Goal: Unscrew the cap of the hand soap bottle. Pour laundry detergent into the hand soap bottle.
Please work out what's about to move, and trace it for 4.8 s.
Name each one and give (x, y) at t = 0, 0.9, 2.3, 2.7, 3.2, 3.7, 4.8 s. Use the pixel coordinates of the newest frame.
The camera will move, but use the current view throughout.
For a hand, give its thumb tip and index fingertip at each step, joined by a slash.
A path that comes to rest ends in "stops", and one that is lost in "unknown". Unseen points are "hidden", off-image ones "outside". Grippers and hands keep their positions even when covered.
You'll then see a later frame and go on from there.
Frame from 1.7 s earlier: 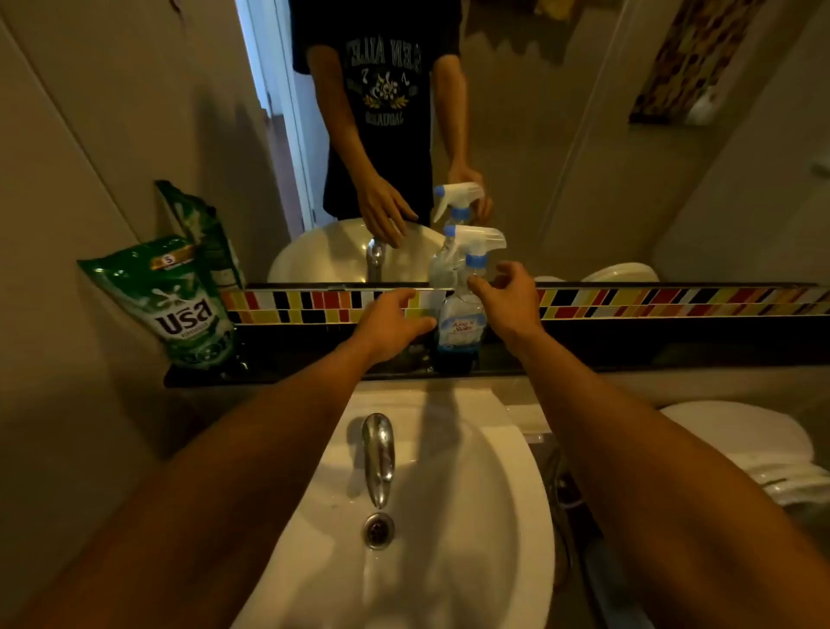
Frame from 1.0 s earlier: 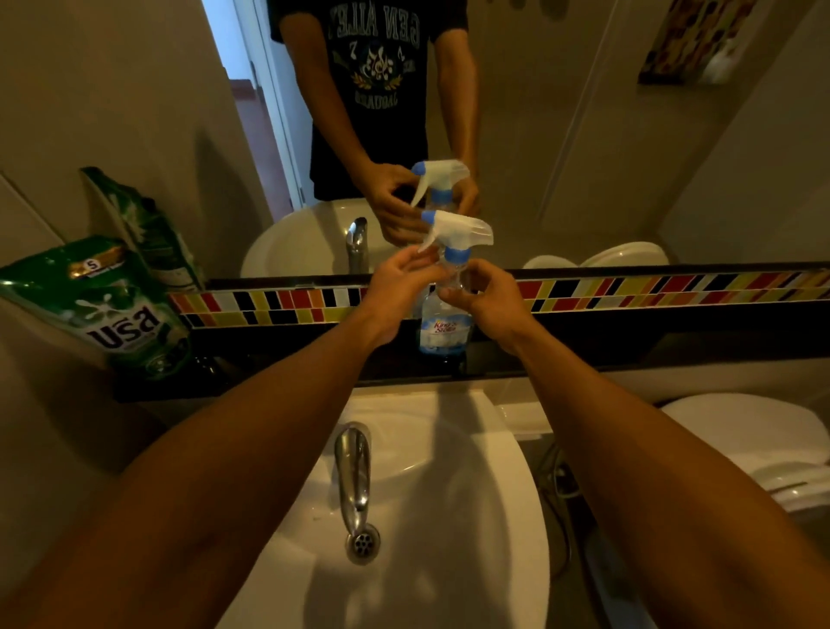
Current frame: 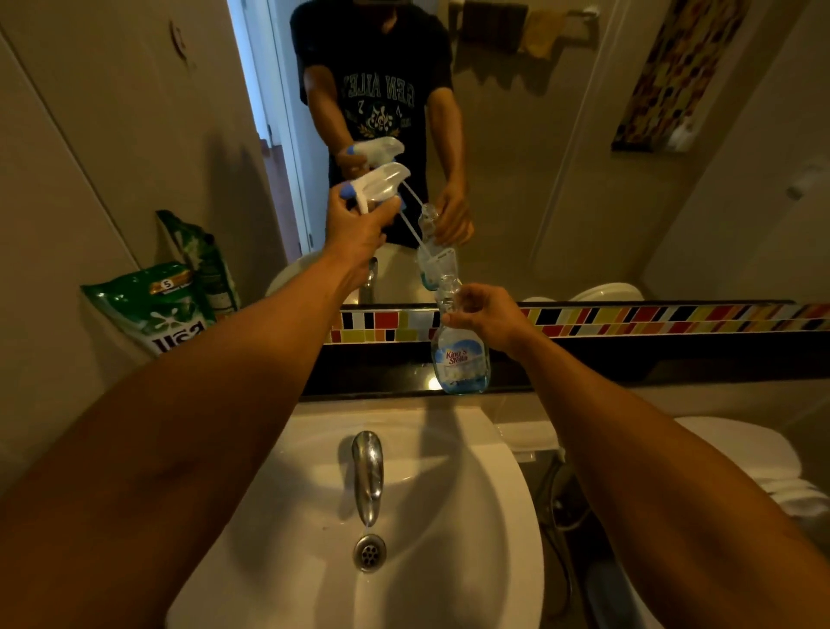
clear soap bottle with blue label: (459, 345) (465, 339) (392, 343) (398, 331) stops
white and blue spray nozzle: (377, 185) (276, 238) (329, 362) (329, 365) hidden hidden hidden
green detergent refill pouch: (158, 315) (158, 315) (158, 315) (158, 315) (158, 315) (173, 329) (271, 298)
left hand: (400, 204)/(368, 187) (286, 241)/(288, 241) (320, 379)/(315, 374) (294, 376)/(283, 366) (171, 361)/(159, 342) (137, 348)/(136, 339) (230, 295)/(223, 274)
right hand: (445, 319)/(449, 306) (454, 315)/(459, 300) (399, 332)/(408, 299) (369, 345)/(372, 328) (262, 337)/(268, 298) (217, 322)/(214, 311) (311, 294)/(298, 294)

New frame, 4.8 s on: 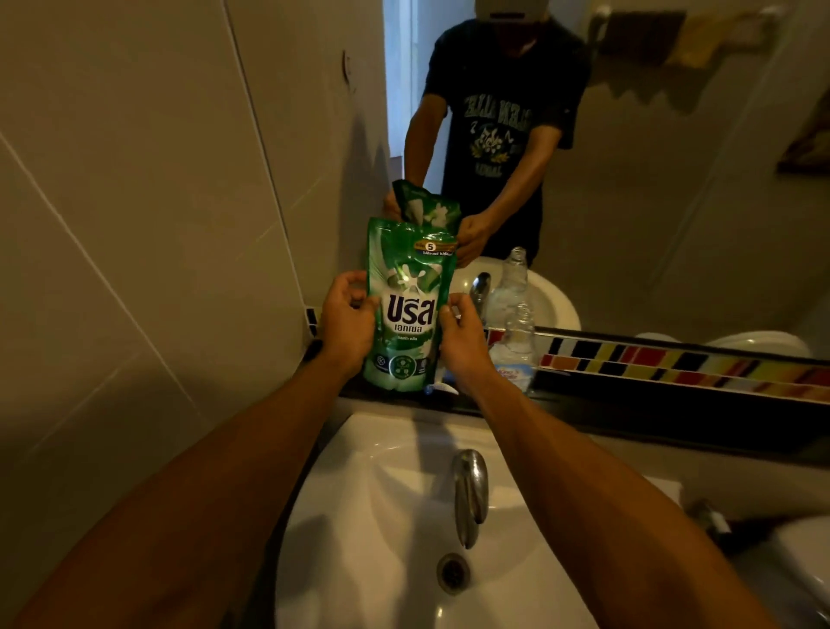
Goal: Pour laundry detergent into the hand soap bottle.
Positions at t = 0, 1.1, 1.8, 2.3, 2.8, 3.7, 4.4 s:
green detergent refill pouch: (409, 306) (466, 331) (467, 332) (465, 328) (465, 322) stops
left hand: (374, 299)/(370, 279) (435, 312)/(439, 278) (440, 307)/(447, 269) (442, 302)/(453, 266) (442, 297)/(454, 261) stops
right hand: (444, 306)/(434, 305) (478, 358)/(517, 307) (472, 354)/(510, 315) (467, 351)/(508, 320) (468, 347)/(505, 315) (465, 345)/(497, 315) (462, 344)/(496, 314)

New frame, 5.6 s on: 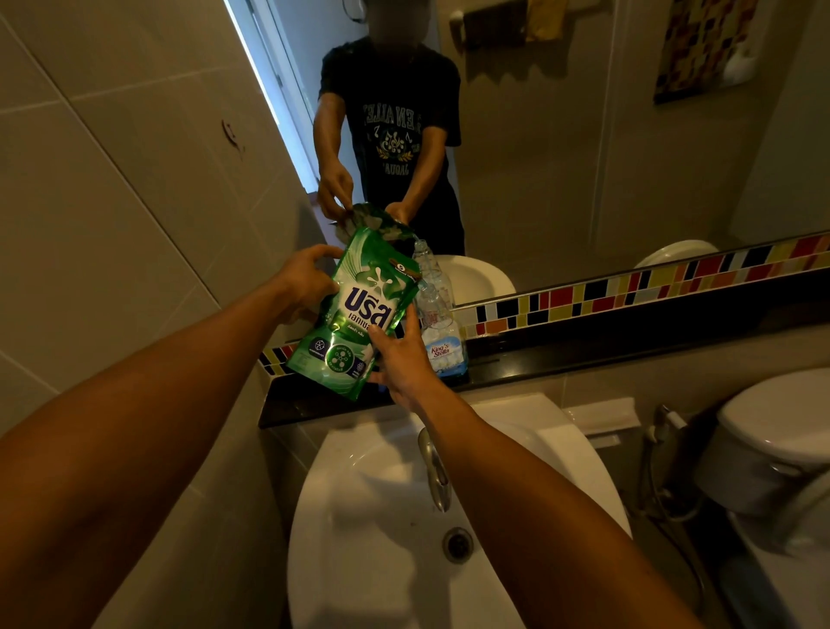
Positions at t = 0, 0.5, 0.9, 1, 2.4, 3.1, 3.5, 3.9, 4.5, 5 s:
green detergent refill pouch: (362, 311) (360, 312) (360, 310) (361, 310) (357, 307) (367, 318) (376, 330) (343, 343) (258, 350) (247, 348)
left hand: (335, 290)/(343, 258) (334, 290)/(345, 257) (335, 288)/(346, 255) (336, 288)/(346, 254) (334, 285)/(347, 251) (341, 303)/(344, 270) (350, 326)/(346, 301) (324, 348)/(321, 334) (251, 367)/(237, 349) (240, 372)/(223, 355)
right hand: (366, 331)/(394, 298) (364, 332)/(392, 300) (365, 332)/(393, 300) (365, 331)/(392, 300) (363, 330)/(392, 299) (378, 339)/(406, 304) (393, 345)/(417, 300) (389, 332)/(385, 331) (309, 338)/(292, 332) (290, 335)/(281, 329)

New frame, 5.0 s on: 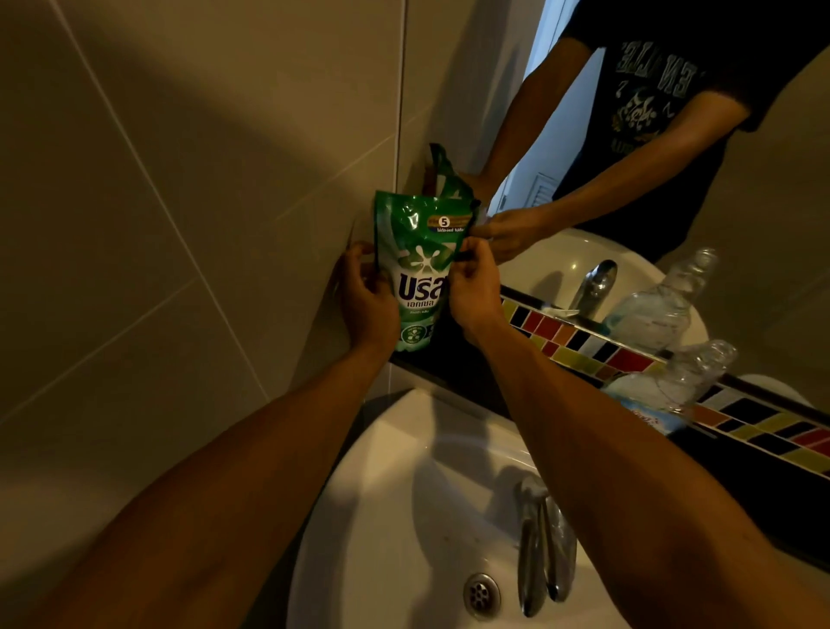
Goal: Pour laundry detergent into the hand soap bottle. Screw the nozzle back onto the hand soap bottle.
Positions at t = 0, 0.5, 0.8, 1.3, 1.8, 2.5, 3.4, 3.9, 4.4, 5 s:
clear soap bottle with blue label: (661, 392) (661, 392) (661, 392) (661, 392) (661, 392) (644, 401) (679, 454) (729, 481) (754, 490) (733, 460)
white and blue spray nozzle: hidden hidden hidden (538, 383) (538, 383) (544, 382) (555, 240) (645, 168) (682, 127) outside
green detergent refill pouch: (421, 275) (418, 280) (416, 283) (417, 273) (455, 312) stops
left hand: (378, 281)/(369, 248) (377, 312)/(366, 273) (424, 335)/(378, 307) (414, 309)/(375, 286) (496, 384)/(470, 361) (548, 397)/(522, 382) (555, 260)/(526, 237) (644, 188)/(606, 152) (679, 152)/(638, 111) (808, 234)/(783, 165)
right hand: (456, 270)/(450, 256) (458, 284)/(451, 264) (453, 287)/(448, 272) (448, 292)/(443, 274) (561, 382)/(569, 372) (674, 399)/(692, 364) (707, 442)/(724, 411) (765, 460)/(783, 426) (789, 469)/(803, 438) (774, 445)/(779, 395)

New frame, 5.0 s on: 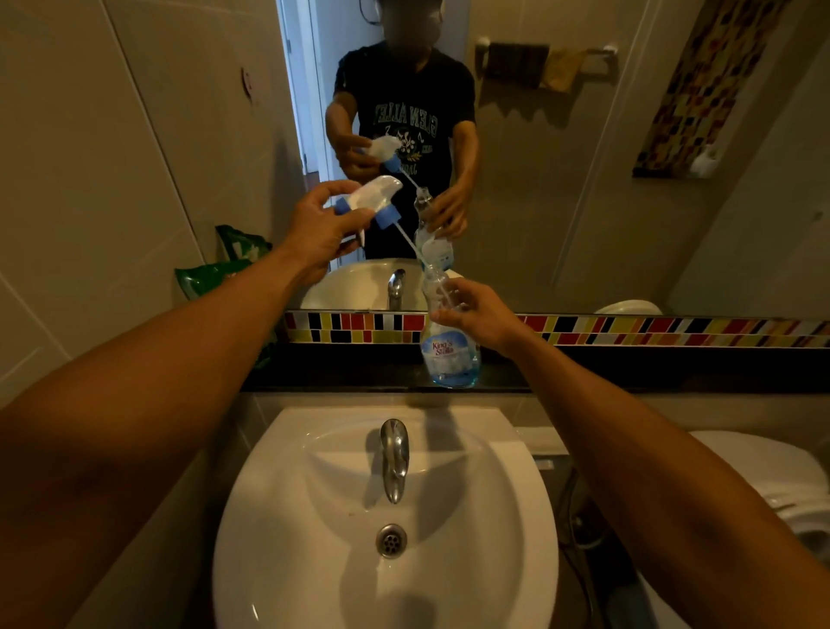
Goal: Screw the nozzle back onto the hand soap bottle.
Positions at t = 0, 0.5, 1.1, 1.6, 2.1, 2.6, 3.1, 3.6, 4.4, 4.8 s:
clear soap bottle with blue label: (447, 340) (431, 325) (420, 339) (418, 339) (416, 339) (418, 339) stops
white and blue spray nozzle: (375, 198) (410, 218) (402, 229) (390, 229) (388, 227) stops
left hand: (371, 216)/(359, 192) (405, 234)/(400, 206) (405, 249)/(395, 210) (402, 245)/(383, 214) (400, 246)/(383, 209) (403, 249)/(384, 211) (408, 243)/(385, 210) (407, 246)/(385, 209) (401, 247)/(382, 208) (401, 242)/(383, 206)
right hand: (433, 315)/(436, 294) (417, 291)/(420, 269) (402, 301)/(401, 279) (400, 301)/(400, 283) (400, 299)/(398, 286) (400, 299)/(397, 285) (404, 298)/(401, 284) (409, 298)/(406, 276) (407, 295)/(403, 270) (406, 293)/(402, 268)

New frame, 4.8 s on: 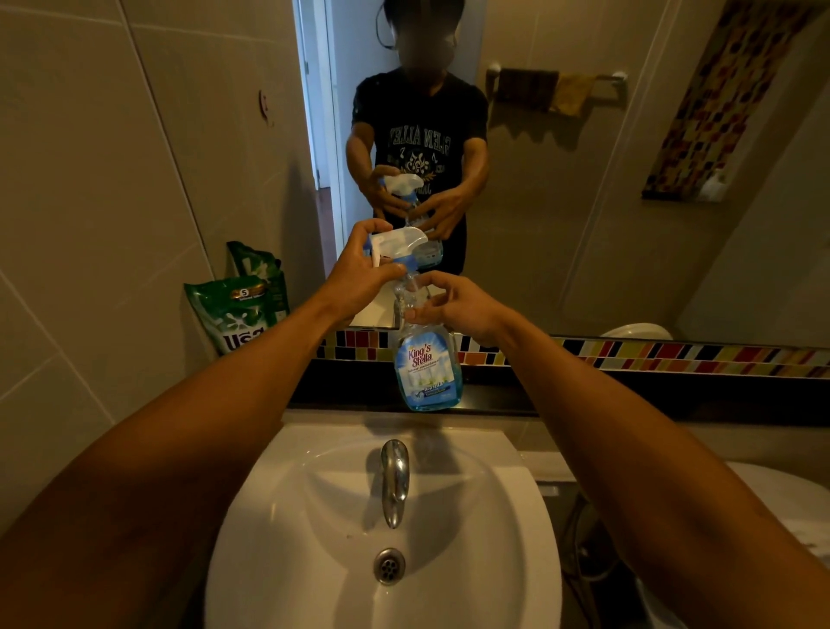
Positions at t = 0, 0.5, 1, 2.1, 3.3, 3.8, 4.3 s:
clear soap bottle with blue label: (425, 357) (427, 357) (424, 356) (423, 361) (434, 363) (450, 358) (464, 355)
white and blue spray nozzle: (398, 245) (394, 247) (392, 248) (391, 252) (425, 273) (453, 298) (468, 296)
left hand: (406, 265)/(390, 228) (409, 268)/(387, 234) (408, 271)/(388, 231) (405, 268)/(387, 235) (424, 297)/(383, 244) (435, 371)/(432, 352) (458, 370)/(452, 347)
right hand: (410, 315)/(407, 290) (410, 319)/(406, 294) (404, 315)/(401, 291) (406, 320)/(401, 295) (429, 335)/(427, 311) (448, 342)/(448, 312) (465, 337)/(464, 312)

